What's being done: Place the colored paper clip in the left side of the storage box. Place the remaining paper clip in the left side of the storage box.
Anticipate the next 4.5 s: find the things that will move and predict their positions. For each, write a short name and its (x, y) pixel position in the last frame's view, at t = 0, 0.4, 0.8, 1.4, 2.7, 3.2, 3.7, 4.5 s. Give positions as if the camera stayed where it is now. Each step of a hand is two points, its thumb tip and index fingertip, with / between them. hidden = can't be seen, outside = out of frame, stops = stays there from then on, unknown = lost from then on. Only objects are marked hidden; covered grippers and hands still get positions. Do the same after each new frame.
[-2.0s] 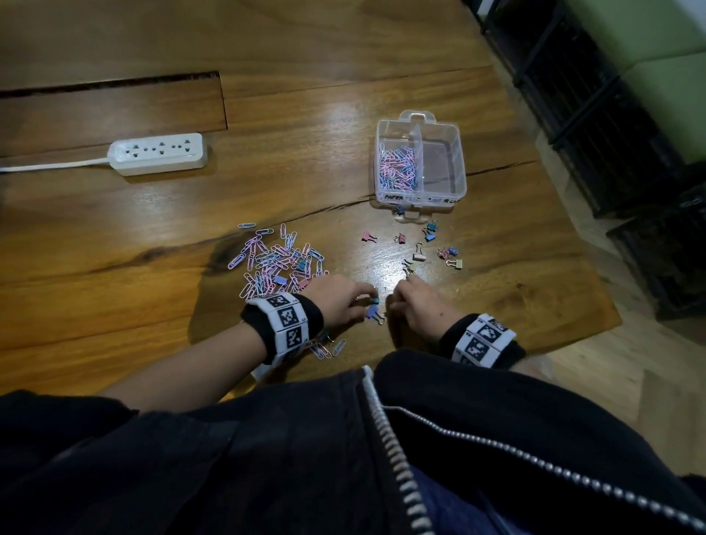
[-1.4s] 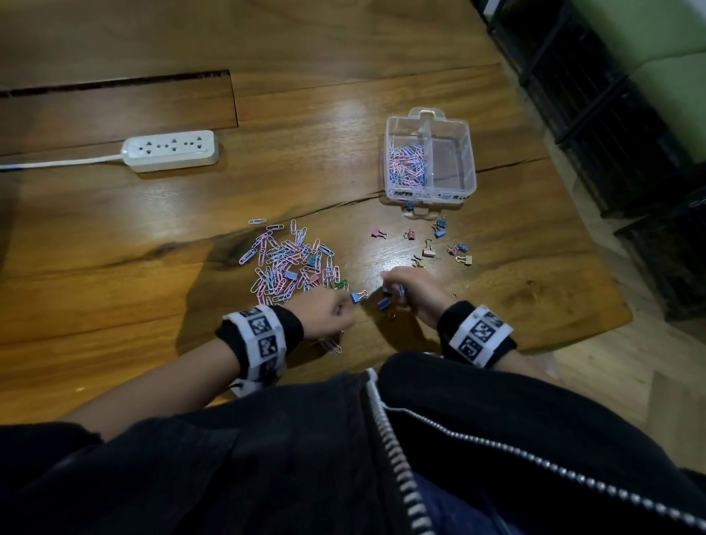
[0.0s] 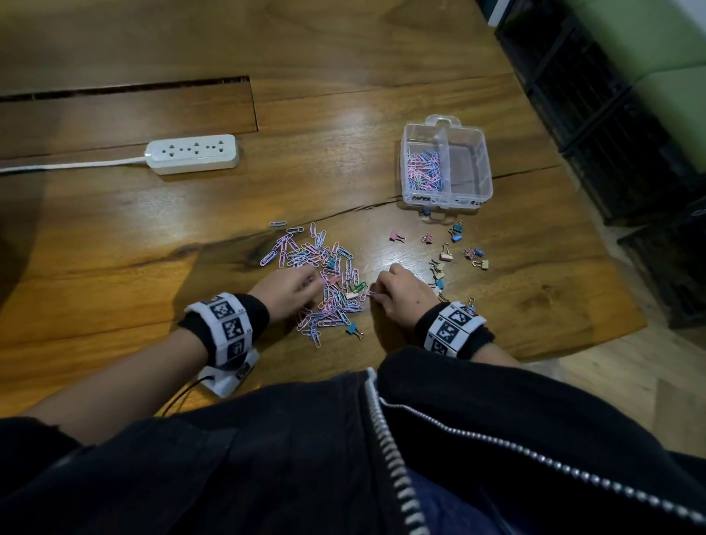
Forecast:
bunch of colored paper clips: hidden (311, 287) hidden hidden hidden hidden (359, 221) (428, 155)
left hand: (325, 279)/(318, 293) (329, 264)/(326, 280) (348, 316)/(338, 288) (355, 288)/(343, 286) (336, 291)/(295, 304) (331, 311)/(313, 322) (361, 210)/(356, 218) (438, 134)/(431, 141)
right hand: (373, 293)/(378, 291) (379, 289)/(375, 286) (374, 291)/(377, 277) (379, 281)/(377, 276) (362, 288)/(371, 287) (403, 246)/(408, 251) (432, 134)/(424, 147) (413, 261)/(409, 256)

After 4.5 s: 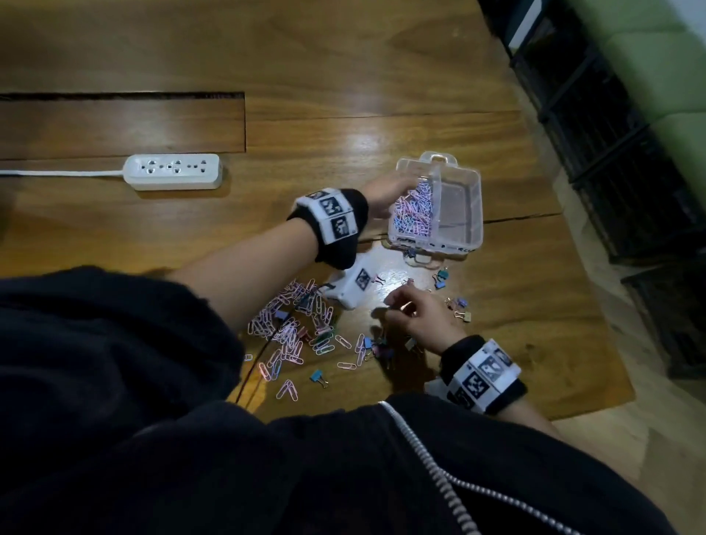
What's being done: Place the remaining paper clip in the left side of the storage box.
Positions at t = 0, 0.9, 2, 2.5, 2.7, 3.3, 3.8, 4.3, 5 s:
bunch of colored paper clips: hidden hidden (277, 361) (275, 343) (277, 350) (280, 320) (266, 337) stops
left hand: (423, 182)/(418, 185) (303, 350)/(288, 291) (297, 319)/(299, 313) (284, 362)/(272, 333) (296, 388)/(282, 318) (291, 315)/(285, 318) (276, 324)/(292, 327) (308, 380)/(292, 369) (268, 319)/(266, 333)
right hand: (387, 310)/(383, 304) (338, 331)/(346, 308) (367, 309)/(357, 306) (341, 367)/(355, 345) (339, 360)/(345, 339) (374, 316)/(363, 323) (359, 353)/(359, 338) (390, 314)/(394, 319) (413, 309)/(402, 305)

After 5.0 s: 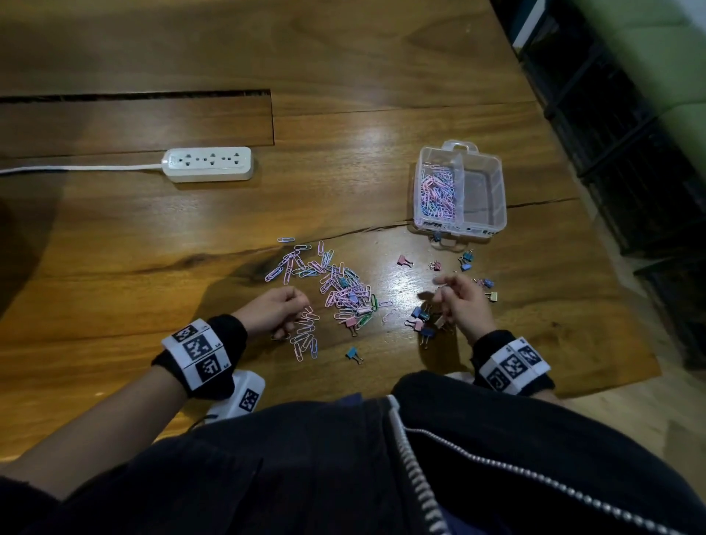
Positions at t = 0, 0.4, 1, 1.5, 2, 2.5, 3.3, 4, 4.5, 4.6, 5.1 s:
bunch of colored paper clips: (302, 318) (301, 334) (307, 318) (296, 307) (282, 296) (268, 293) (244, 289) (250, 322) (254, 342) (255, 357) (210, 334)
bunch of colored paper clips: hidden hidden hidden hidden (368, 286) (325, 305) (328, 300) (330, 294) (331, 305) (328, 307) (313, 316)
left hand: (306, 298)/(306, 310) (309, 353)/(298, 294) (318, 321)/(309, 308) (318, 286)/(308, 296) (301, 267)/(300, 285) (298, 324)/(302, 310) (266, 259)/(267, 284) (227, 339)/(211, 345) (270, 361)/(254, 354) (263, 370)/(253, 356) (223, 323)/(223, 322)
right hand: (444, 288)/(434, 282) (401, 329)/(411, 303) (380, 303)/(381, 293) (388, 304)/(390, 303) (369, 277)/(358, 277) (310, 324)/(315, 307) (307, 322)/(313, 309) (340, 298)/(325, 287) (321, 313)/(324, 302) (320, 310)/(324, 302) (317, 312)/(302, 309)

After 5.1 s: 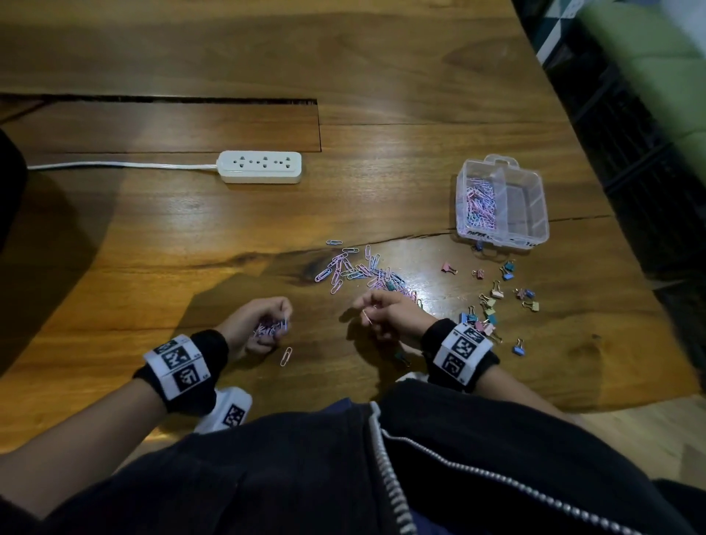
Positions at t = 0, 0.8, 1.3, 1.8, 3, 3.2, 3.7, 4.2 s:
bunch of colored paper clips: (270, 329) hidden hidden (323, 269) (308, 253) (296, 248) hidden hidden
bunch of colored paper clips: (366, 317) (365, 276) (365, 253) hidden (379, 318) (372, 328) hidden hidden
left hand: (285, 319)/(285, 318) (338, 265)/(314, 276) (335, 267)/(319, 269) (325, 251)/(324, 267) (326, 243)/(323, 244) (309, 225)/(304, 239) (309, 229)/(299, 227) (330, 228)/(326, 247)
right hand: (369, 313)/(358, 309) (335, 315)/(340, 319) (349, 267)/(352, 251) (337, 268)/(337, 251) (365, 299)/(380, 313) (353, 341)/(358, 333) (347, 389)/(347, 364) (446, 238)/(455, 243)

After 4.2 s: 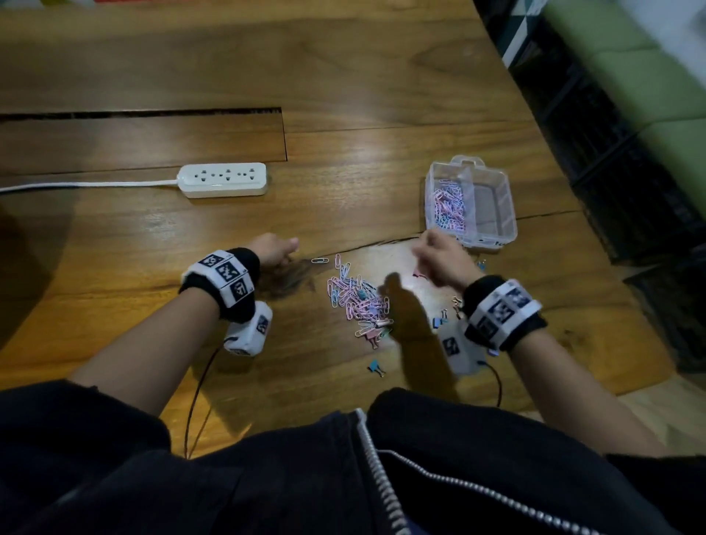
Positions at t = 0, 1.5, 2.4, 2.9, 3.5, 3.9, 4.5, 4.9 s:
bunch of colored paper clips: hidden hidden (394, 266) hidden hidden hidden (422, 282) (419, 283)
teal binder clip: (362, 295) (362, 295) (362, 295) (368, 289) (376, 282) (376, 275) (410, 248) (410, 248)
left hand: (297, 240)/(294, 259) (341, 288)/(344, 253) (346, 291)/(348, 287) (364, 263)/(363, 269) (381, 270)/(373, 279) (378, 264)/(371, 276) (370, 265)/(358, 263) (398, 304)/(383, 286)
right hand: (413, 245)/(421, 250) (342, 292)/(350, 256) (396, 265)/(392, 258) (417, 252)/(423, 266) (386, 295)/(389, 288) (397, 287)/(401, 289) (404, 290)/(417, 293) (399, 299)/(399, 294)

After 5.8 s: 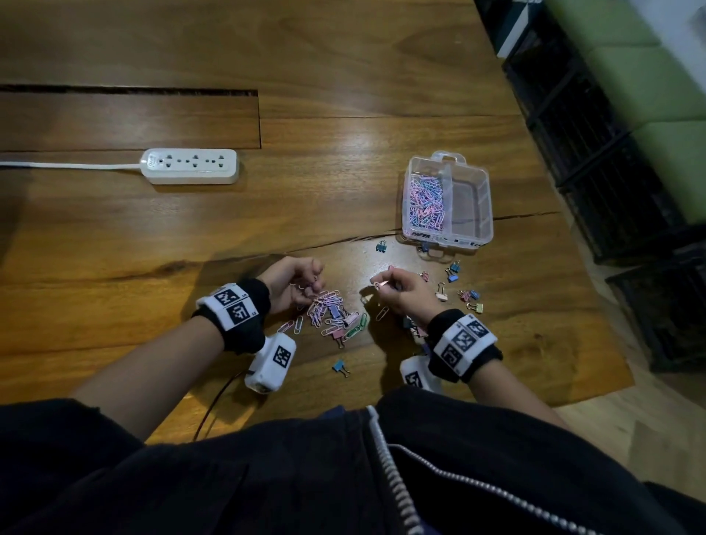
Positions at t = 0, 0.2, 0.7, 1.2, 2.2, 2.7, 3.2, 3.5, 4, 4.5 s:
bunch of colored paper clips: (382, 283) (396, 296) (383, 290) (370, 285) (415, 228) (436, 201) hidden hidden hidden hidden
bunch of colored paper clips: (302, 287) (299, 292) (310, 305) (309, 305) (303, 324) hidden hidden hidden hidden hidden
left hand: (315, 284)/(316, 273) (314, 275)/(320, 282) (327, 314)/(313, 294) (319, 288)/(316, 300) (317, 327)/(295, 314) (330, 286)/(322, 300) (447, 184)/(452, 189) (416, 200)/(423, 193) (306, 316)/(313, 301) (354, 305)/(357, 298)
right hand: (379, 289)/(373, 286) (387, 275)/(381, 284) (375, 312)/(380, 310) (369, 279)/(362, 273) (355, 271)/(357, 281) (428, 193)/(432, 186) (456, 206)/(449, 202) (418, 266)/(419, 262) (353, 319)/(355, 309) (400, 292)/(397, 281)

